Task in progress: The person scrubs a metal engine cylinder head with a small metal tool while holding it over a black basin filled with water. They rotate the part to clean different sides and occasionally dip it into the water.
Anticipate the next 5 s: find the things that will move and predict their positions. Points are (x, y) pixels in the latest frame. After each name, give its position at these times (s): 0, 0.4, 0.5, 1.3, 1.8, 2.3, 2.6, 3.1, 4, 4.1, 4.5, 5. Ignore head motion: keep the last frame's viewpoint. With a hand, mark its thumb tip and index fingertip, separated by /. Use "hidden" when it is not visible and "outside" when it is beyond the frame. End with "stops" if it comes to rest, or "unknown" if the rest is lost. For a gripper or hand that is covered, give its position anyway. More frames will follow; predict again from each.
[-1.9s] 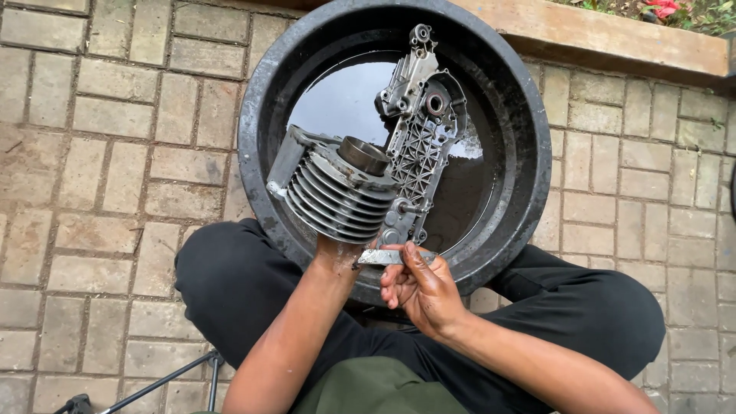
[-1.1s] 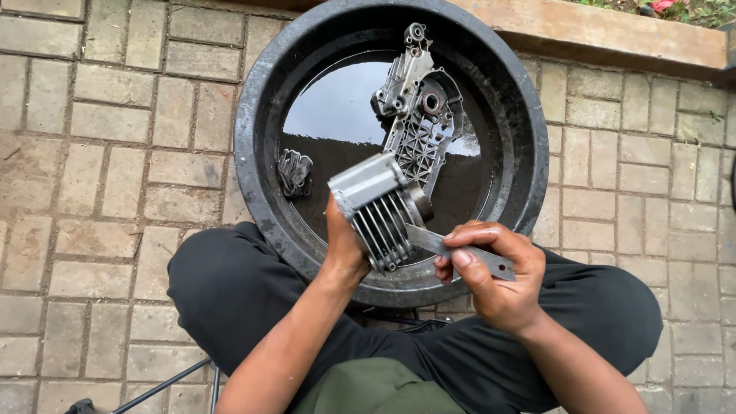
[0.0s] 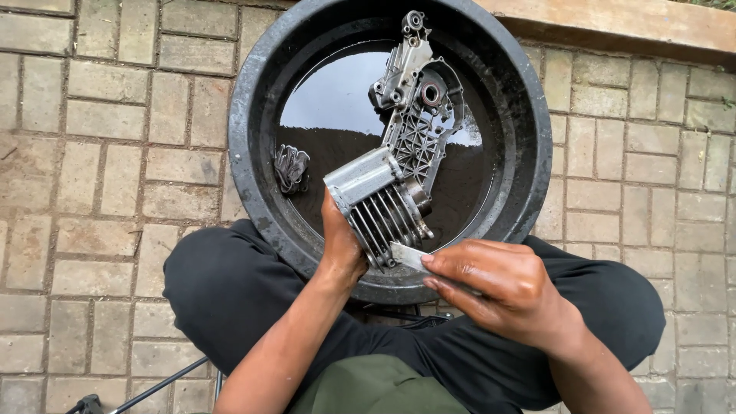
finned metal engine cylinder: (376, 206) (371, 202) (370, 201) (360, 203) (362, 201) (363, 201) (363, 203) (365, 203) (330, 182) (331, 184) (331, 184) (349, 198)
flat metal scraper blade: (422, 262) (420, 255) (417, 253) (405, 252) (406, 251) (407, 251) (408, 250) (410, 250) (360, 287) (361, 287) (360, 284) hidden
left hand: (387, 198)/(366, 176) (384, 193)/(364, 174) (384, 194)/(364, 175) (376, 198)/(359, 179) (377, 199)/(362, 179) (377, 197)/(363, 180) (377, 194)/(363, 176) (376, 193)/(364, 176) (362, 185)/(352, 170) (362, 185)/(352, 169) (361, 188)/(352, 173) (354, 191)/(347, 175)
right hand: (428, 283)/(427, 262) (436, 267)/(431, 252) (432, 268)/(426, 250) (420, 270)/(414, 254) (425, 265)/(418, 262) (431, 273)/(420, 261) (432, 276)/(418, 263) (434, 275)/(420, 260) (367, 296)/(374, 294) (366, 298)/(372, 292) (364, 296)/(379, 295) (453, 248)/(440, 237)

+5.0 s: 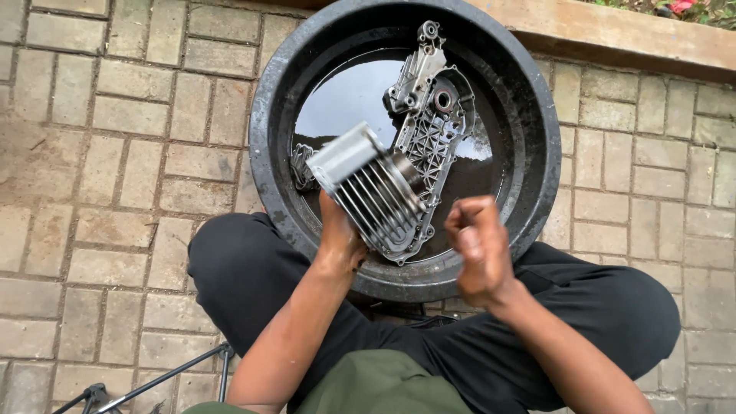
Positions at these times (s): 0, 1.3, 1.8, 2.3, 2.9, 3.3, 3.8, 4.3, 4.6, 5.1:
finned metal engine cylinder: (366, 186) (386, 196) (380, 194) (373, 192) (375, 192) (371, 186) (360, 177) (358, 175) (359, 170) (356, 168)
flat metal scraper blade: hidden (420, 230) (410, 237) (403, 241) (408, 252) (442, 247) (428, 240) (429, 245) (385, 252) (375, 258)
left hand: (371, 178)/(364, 165) (366, 175)/(369, 166) (363, 172)/(365, 163) (358, 171)/(361, 162) (359, 168)/(361, 159) (359, 167)/(361, 157) (357, 165)/(358, 155) stops
right hand: (466, 232)/(453, 224) (432, 242)/(425, 228) (421, 253)/(423, 255) (419, 265)/(411, 246) (421, 270)/(416, 258) (443, 255)/(442, 247) (429, 234)/(436, 247) (427, 235)/(422, 243) (394, 259)/(396, 260) (384, 263)/(387, 265)

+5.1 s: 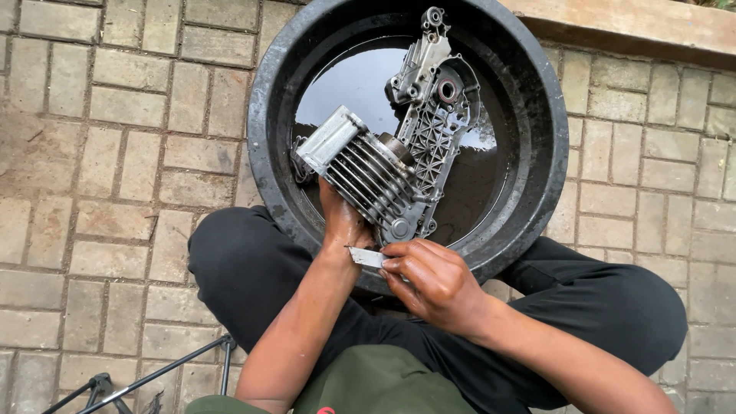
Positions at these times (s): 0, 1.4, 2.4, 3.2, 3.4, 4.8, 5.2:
finned metal engine cylinder: (355, 167) (385, 187) stops
flat metal scraper blade: (374, 260) (417, 220) (421, 223) hidden hidden hidden hidden
left hand: (353, 163)/(354, 151) (343, 167)/(353, 173) (356, 164)/(360, 162) (357, 168)/(356, 177) (361, 170)/(356, 180) (327, 168)/(362, 158) (378, 170)/(365, 160)
right hand: (383, 266)/(386, 268) (427, 232)/(427, 223) (433, 233)/(432, 229) (432, 231)/(423, 233) (427, 237)/(426, 234) stops

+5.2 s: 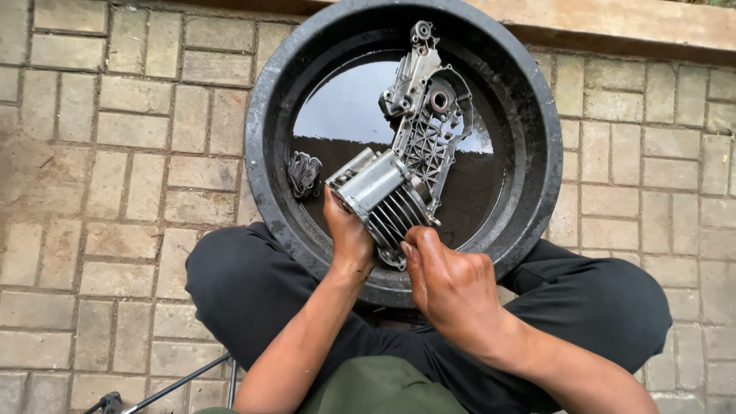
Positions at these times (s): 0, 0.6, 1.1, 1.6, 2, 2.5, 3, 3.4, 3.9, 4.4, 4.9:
finned metal engine cylinder: (381, 201) (381, 196) (392, 178) (356, 143) (370, 158) (360, 158) (406, 174) (410, 179) (454, 154) (406, 171) (386, 178)
flat metal scraper blade: hidden (405, 227) (410, 210) (417, 189) (420, 201) (445, 170) (456, 153) hidden hidden hidden (461, 161)
left hand: (369, 185)/(356, 175) (375, 184)/(358, 172) (393, 171)/(367, 153) (344, 143)/(351, 131) (347, 165)/(340, 156) (347, 161)/(338, 132) (388, 187)/(374, 148) (411, 185)/(394, 150) (454, 212)/(407, 132) (389, 187)/(383, 172) (369, 197)/(364, 177)
right hand: (412, 247)/(412, 244) (418, 250)/(409, 231) (435, 236)/(427, 216) (431, 210)/(428, 201) (425, 215)/(423, 204) (458, 182)/(447, 184) (403, 209)/(452, 184) (415, 191)/(449, 174) (466, 160)/(462, 154) (417, 192)/(465, 181) (476, 169)/(488, 175)

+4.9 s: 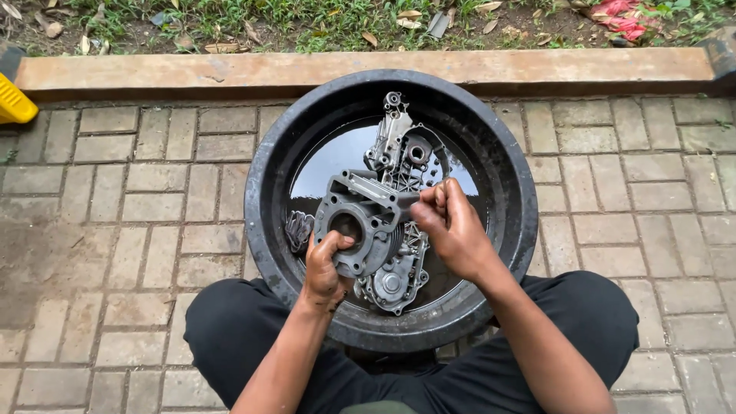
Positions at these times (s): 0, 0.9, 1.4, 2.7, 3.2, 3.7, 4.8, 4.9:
flat metal scraper blade: (411, 200) (408, 225) (399, 224) (402, 221) (399, 226) (394, 220) stops
right hand: (421, 205)/(438, 210) (420, 238)/(408, 230) (407, 241)/(397, 223) (413, 235)/(399, 225) (409, 237)/(395, 226) (404, 233)/(389, 222) stops

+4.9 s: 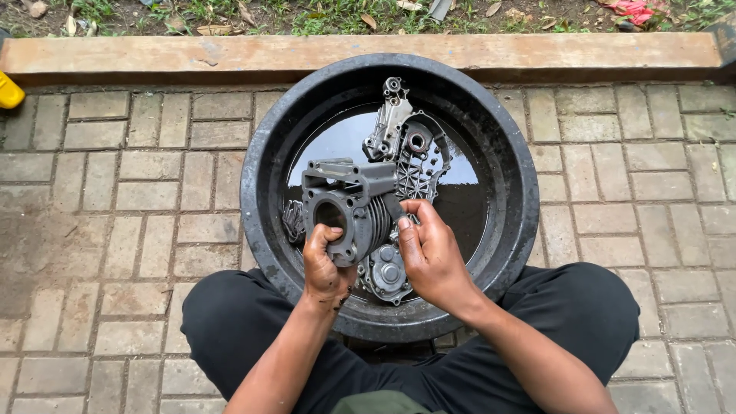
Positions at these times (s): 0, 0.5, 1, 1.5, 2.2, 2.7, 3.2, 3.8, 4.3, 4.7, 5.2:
finned metal engine cylinder: (350, 210) (348, 212) (345, 210) (323, 206) (303, 185) (306, 189) (333, 208) (358, 217) stops
flat metal scraper blade: (397, 210) (395, 214) (393, 218) (386, 225) (352, 267) (358, 266) (395, 223) (404, 220) stops
left hand: (339, 228)/(340, 225) (338, 229)/(340, 218) (333, 226)/(338, 219) (308, 220)/(330, 201) (289, 207)/(318, 188) (290, 210)/(320, 193) (315, 229)/(344, 212) (343, 241)/(358, 224) (344, 242)/(357, 226) (338, 235)/(356, 224) (343, 249)/(351, 242)
right hand: (406, 224)/(391, 215) (406, 226)/(391, 217) (405, 230)/(390, 224) (399, 233)/(386, 233) (357, 278)/(364, 274) (364, 260)/(368, 288) (410, 227)/(396, 222) (413, 230)/(404, 216) (411, 224)/(402, 209) (411, 224)/(401, 214) (416, 224)/(408, 214)

